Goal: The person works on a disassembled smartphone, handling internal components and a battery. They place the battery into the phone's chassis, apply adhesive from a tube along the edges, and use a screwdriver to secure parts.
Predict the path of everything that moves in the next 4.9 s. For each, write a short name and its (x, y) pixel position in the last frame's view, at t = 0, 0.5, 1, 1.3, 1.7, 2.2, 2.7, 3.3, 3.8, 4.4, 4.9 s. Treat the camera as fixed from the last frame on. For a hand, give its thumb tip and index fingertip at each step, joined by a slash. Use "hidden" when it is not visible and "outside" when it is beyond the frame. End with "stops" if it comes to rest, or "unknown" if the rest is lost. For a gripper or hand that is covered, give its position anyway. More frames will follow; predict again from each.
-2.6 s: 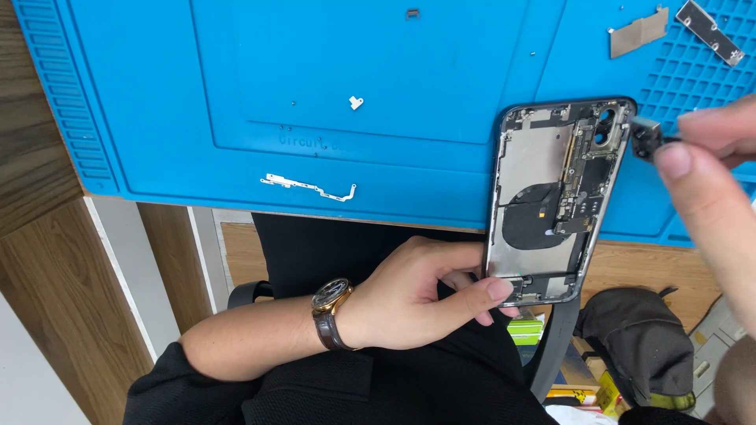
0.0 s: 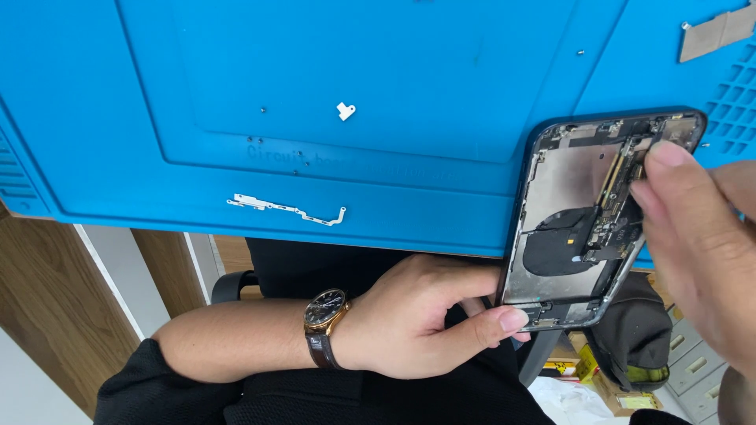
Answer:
open smartphone chassis: (591, 222) (596, 223) (586, 236) (582, 251) (574, 257) (570, 256) (572, 259) (575, 261) (552, 251) (516, 230) (585, 250)
rear camera module: (676, 130) (674, 142) (671, 157) (666, 183) (655, 193) (648, 196) (651, 199) (654, 199) (638, 177) hidden hidden
left hand: (513, 318)/(514, 323) (524, 315)/(526, 327) (512, 322)/(508, 337) (509, 325)/(503, 335) (509, 309)/(473, 325) (508, 307)/(470, 324) (508, 308)/(475, 326) (512, 311)/(496, 334) (504, 306)/(486, 332) (545, 274)/(544, 275) (564, 306)/(549, 318)

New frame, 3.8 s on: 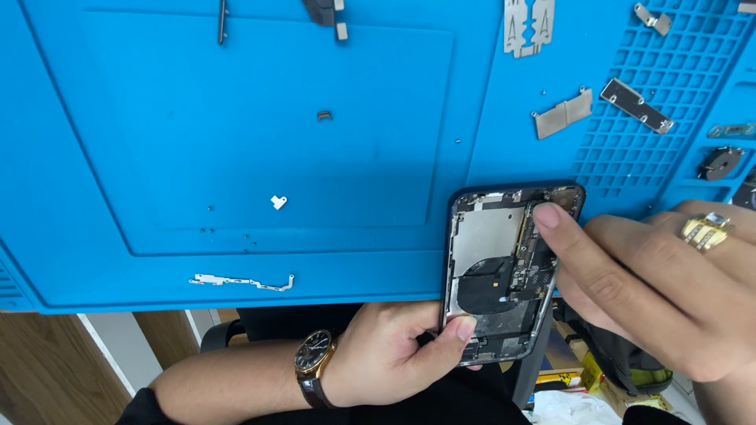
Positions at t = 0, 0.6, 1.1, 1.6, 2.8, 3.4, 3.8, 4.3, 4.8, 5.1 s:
open smartphone chassis: (504, 272) (467, 251) (513, 256) (585, 338) (542, 326) (549, 243) (569, 243) (550, 308) (529, 252) (497, 224)
rear camera module: (566, 202) hidden hidden (706, 335) hidden (700, 274) (694, 278) (693, 284) (634, 195) (594, 154)
left hand: (465, 326)/(457, 351) (504, 293)/(508, 292) (520, 321)/(514, 332) (506, 378)/(476, 380) (468, 364)/(436, 369) (467, 410)/(407, 264) (492, 411)/(471, 246) outside/(433, 350) (448, 357)/(428, 280) (449, 333)/(419, 262)
right hand: (558, 257)/(539, 215) (693, 271)/(683, 220) (669, 268)/(687, 238) (660, 323)/(669, 269) (608, 303)/(597, 271) (684, 255)/(657, 184) (691, 263)/(675, 184) (708, 251)/(647, 167) (615, 279)/(666, 140) (558, 288)/(629, 121)

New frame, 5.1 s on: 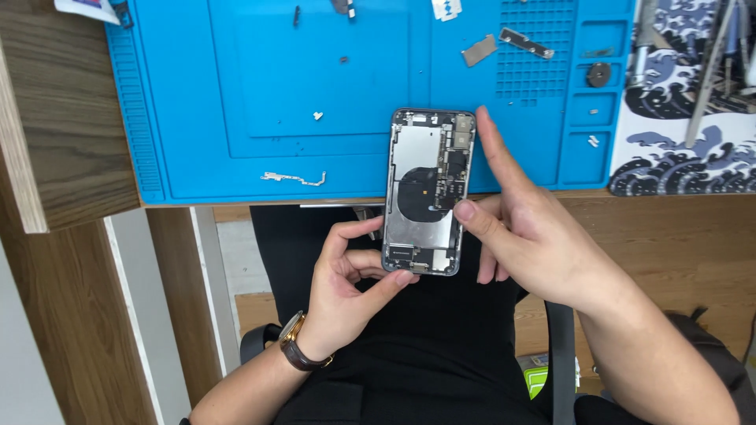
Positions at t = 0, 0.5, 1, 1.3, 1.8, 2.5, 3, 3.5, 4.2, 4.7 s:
open smartphone chassis: (428, 192) (415, 184) (455, 207) (451, 211) (412, 202) (384, 189) (377, 233) stops
rear camera module: (462, 131) (437, 129) (426, 135) (420, 138) (409, 144) (340, 149) (337, 209) stops
front camera assembly with flex cables: (343, 6) (343, 6) outside (367, 2) (556, 117) (504, 180) (407, 204) (405, 210) (415, 204) (410, 208)
left hand: (407, 277)/(380, 226) (393, 278)/(367, 210) (406, 285)/(402, 276) (428, 280)/(414, 267) (423, 284)/(412, 261) (418, 273)/(426, 239) (286, 308)/(292, 290) (279, 297)/(293, 293) (256, 302)/(276, 295) (257, 309)/(278, 299)
right hand: (456, 211)/(480, 113) (466, 179)/(468, 116) (362, 35)/(389, 43) (387, 53)/(403, 62) (578, 160)/(598, 154) (515, 207)/(527, 205) (399, 226)/(409, 219) (377, 219)/(386, 216) (381, 235)/(377, 212) (365, 239)/(370, 220)

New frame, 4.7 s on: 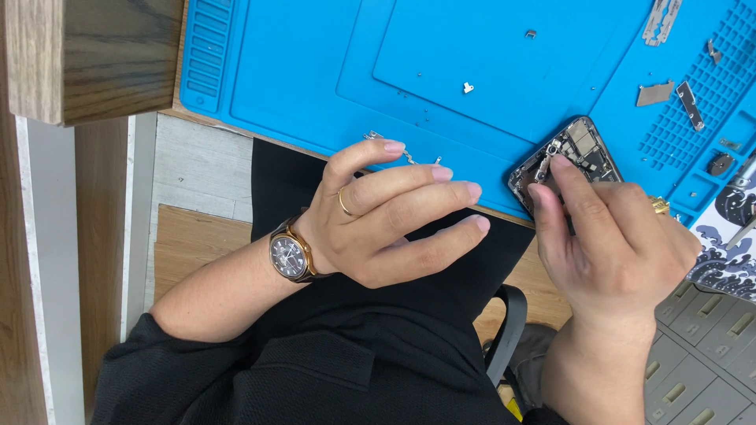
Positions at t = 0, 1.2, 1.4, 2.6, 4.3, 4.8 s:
left hand: (451, 229)/(482, 224) (478, 219)/(498, 218) (476, 220)/(495, 218) (481, 223)/(496, 218) (502, 216)/(511, 184) (495, 210)/(506, 186)

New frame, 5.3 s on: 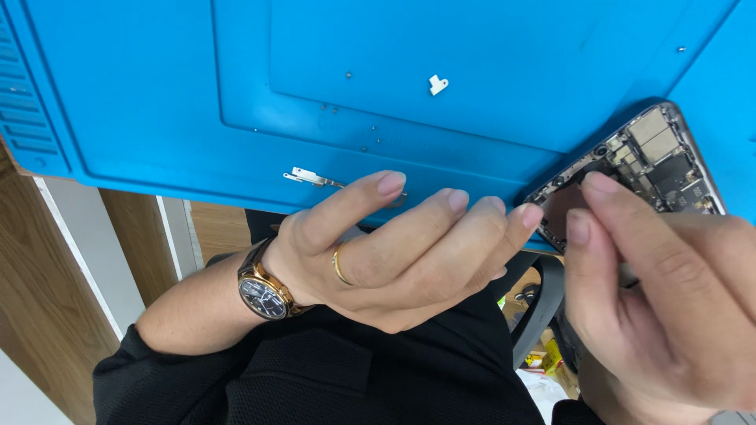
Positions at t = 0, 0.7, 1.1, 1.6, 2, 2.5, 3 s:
front camera assembly with flex cables: (585, 169) (563, 171) (586, 150) stops
left hand: (529, 231)/(527, 212) (525, 282)/(549, 222) (549, 297)/(558, 222) (594, 254)/(620, 199) (595, 248)/(616, 201) (611, 258)/(625, 221) (604, 263)/(630, 211)
right hand: (592, 202)/(601, 181) (553, 207)/(577, 174) (670, 237)/(677, 205) (614, 253)/(623, 218) (607, 270)/(612, 226) (618, 295)/(623, 240) (617, 279)/(626, 235)

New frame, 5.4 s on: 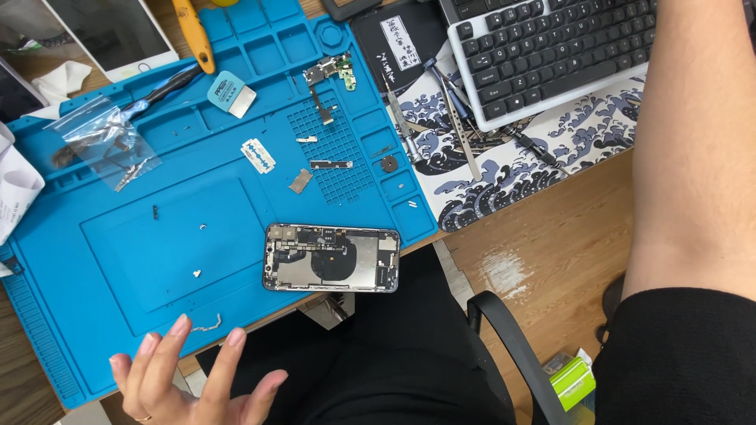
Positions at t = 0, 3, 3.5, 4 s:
left hand: (286, 377)/(237, 334) (290, 109)/(284, 91) unknown

